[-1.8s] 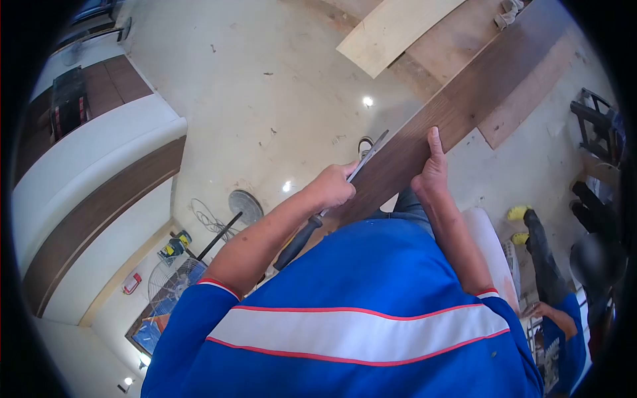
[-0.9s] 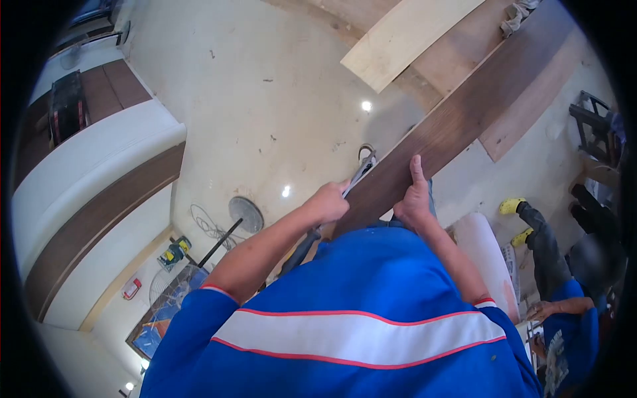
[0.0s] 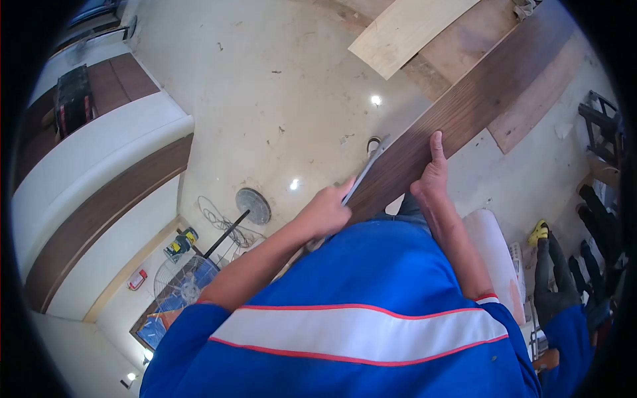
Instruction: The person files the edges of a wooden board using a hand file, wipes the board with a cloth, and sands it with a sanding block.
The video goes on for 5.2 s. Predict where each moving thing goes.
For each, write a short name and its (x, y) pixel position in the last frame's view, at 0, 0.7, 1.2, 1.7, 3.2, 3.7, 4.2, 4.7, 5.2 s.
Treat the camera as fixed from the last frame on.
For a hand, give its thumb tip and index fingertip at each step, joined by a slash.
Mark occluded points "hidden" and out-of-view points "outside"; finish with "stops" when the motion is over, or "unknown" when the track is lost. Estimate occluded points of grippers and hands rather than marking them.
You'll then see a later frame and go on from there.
long dark brown laminated board: (466, 106) (469, 104) (462, 110) (460, 114) (460, 113) (464, 109) (471, 99) (463, 90) (458, 96)
hand file with black and yellow handle: (340, 206) (336, 210) (320, 228) (322, 220) (344, 196) (340, 195) (295, 214) (295, 228) (291, 223)
left hand: (346, 210)/(353, 178) (340, 211)/(350, 173) (325, 236)/(334, 194) (332, 216)/(347, 179) (352, 192)/(359, 158) (352, 195)/(366, 162) (306, 213)/(306, 178) (296, 224)/(289, 204) (292, 217)/(287, 198)
right hand: (438, 132)/(421, 131) (439, 131)/(426, 130) (415, 158)/(406, 151) (412, 152)/(402, 150) (405, 157)/(391, 152) (409, 154)/(394, 151) (430, 135)/(420, 136) (414, 133)/(411, 112) (398, 142)/(395, 139)

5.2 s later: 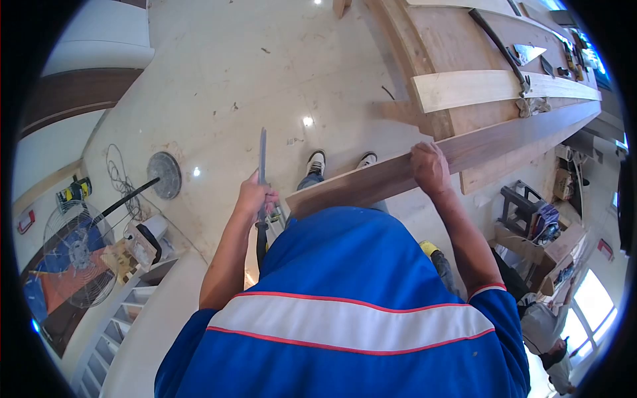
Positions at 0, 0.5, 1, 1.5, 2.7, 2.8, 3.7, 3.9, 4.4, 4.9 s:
long dark brown laminated board: (476, 147) (474, 146) (475, 148) (481, 146) (480, 147) (477, 149) (455, 147) (453, 145) (452, 146) (448, 147)
hand file with black and yellow handle: (262, 197) (269, 197) (276, 187) (278, 191) (280, 176) (292, 177) (397, 176) (394, 166) (399, 163) (409, 168)
left hand: (269, 190)/(265, 168) (278, 193)/(277, 173) (285, 185)/(286, 164) (286, 188)/(284, 168) (280, 186)/(278, 162) (292, 184)/(293, 155) (416, 181)/(416, 155) (412, 171)/(414, 153) (418, 169)/(419, 152) (428, 171)/(430, 152)
right hand: (417, 157)/(414, 154) (419, 148)/(416, 147) (417, 148)/(417, 149) (419, 150)/(417, 147) (421, 163)/(416, 155) (422, 159)/(424, 144) (431, 165)/(427, 163) (427, 158)/(423, 157) stops

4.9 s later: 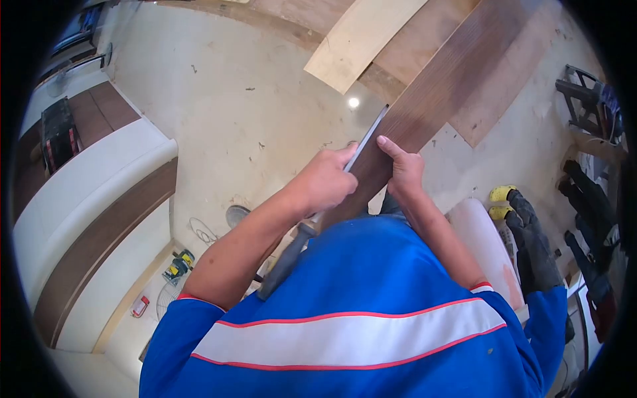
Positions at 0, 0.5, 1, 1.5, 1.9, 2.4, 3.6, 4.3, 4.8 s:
long dark brown laminated board: (438, 88) (435, 91) (431, 99) (468, 57) (489, 15) (489, 15) (489, 15) outside hidden
hand file with black and yellow handle: (333, 186) (336, 180) (305, 209) (283, 220) (304, 180) (436, 161) hidden hidden hidden
left hand: (352, 180)/(364, 141) (347, 181)/(356, 147) (318, 208)/(332, 177) (289, 225)/(293, 194) (307, 202)/(291, 164) (465, 183)/(448, 132) unknown
right hand: (380, 140)/(391, 132) (379, 139)/(389, 132) (380, 137)/(391, 129) (396, 142)/(393, 139) (438, 193)/(432, 189) (537, 186)/(531, 180) (602, 125)/(596, 122) unknown

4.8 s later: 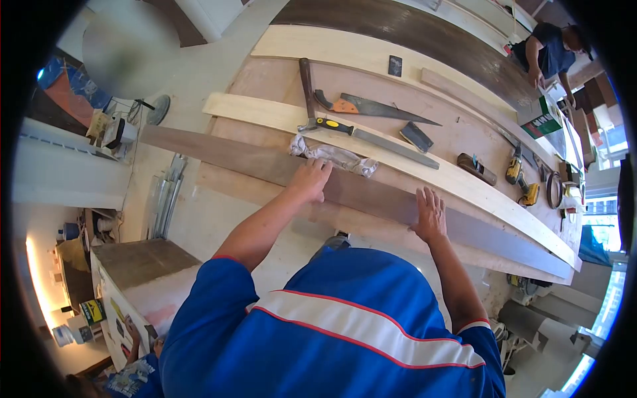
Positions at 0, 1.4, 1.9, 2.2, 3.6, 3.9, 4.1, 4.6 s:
long dark brown laminated board: (370, 197) (413, 234) (421, 235) (416, 234) (394, 217) (405, 224) (388, 213) (384, 217)
crumpled whitish cloth: (334, 156) (344, 180) (405, 159) (402, 156) (382, 172) stops
dark sanding block: (416, 137) (416, 137) (417, 128) (417, 123) (311, 195) (385, 216) (289, 183) (281, 184)
left hand: (319, 197)/(329, 162) (371, 179)/(363, 178) (429, 136)/(430, 127) (415, 125)/(413, 117) (335, 200)/(331, 183) (389, 218)/(393, 205) (317, 191)/(317, 178) (293, 193)/(295, 174)
right hand: (413, 224)/(421, 189) (470, 246)/(476, 239) (471, 245)/(476, 239) (471, 244)/(476, 239) (468, 248)/(473, 241) stops

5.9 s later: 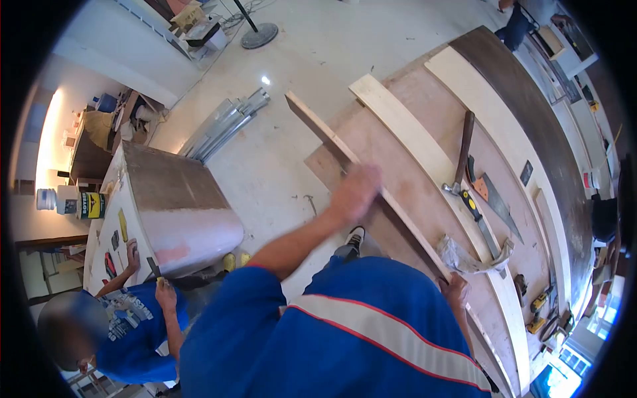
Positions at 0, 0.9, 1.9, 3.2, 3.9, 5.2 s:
long dark brown laminated board: (408, 236) (394, 215) (397, 217) (406, 223) (408, 234) (420, 238)
dark sanding block: (361, 183) (304, 117) (326, 142) (349, 171) (425, 273) (444, 289)
left hand: (370, 188)/(377, 174) (314, 122)/(317, 105) (328, 143)/(333, 127) (366, 177)/(371, 162) (435, 277)/(443, 264) (458, 301)/(466, 296)
right hand: (437, 280)/(449, 277) (439, 278)/(449, 278) (438, 282)/(449, 279) (440, 281)/(450, 277) (439, 281)/(451, 273) (463, 309)/(473, 306)

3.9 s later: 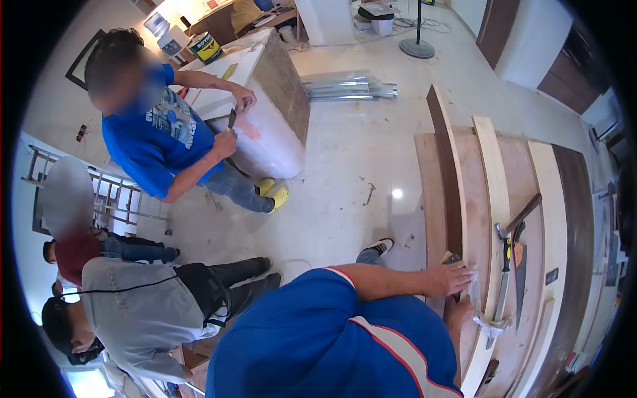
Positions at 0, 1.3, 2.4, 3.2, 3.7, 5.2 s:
long dark brown laminated board: (453, 239) (454, 257) (455, 271) (454, 285) (451, 286) (456, 268)
dark sanding block: (453, 271) (455, 300) (456, 236) (457, 252) (454, 210) (456, 235)
left hand: (457, 280)/(471, 271) (458, 321)/(468, 320) (464, 262)/(472, 254) (462, 272)/(469, 267) (460, 221)/(471, 216) (459, 256)/(472, 251)
right hand: (449, 298)/(462, 299) (442, 348)/(451, 353) (442, 347)/(451, 354) (440, 350)/(449, 355) (440, 350)/(448, 356) (451, 307)/(460, 311)

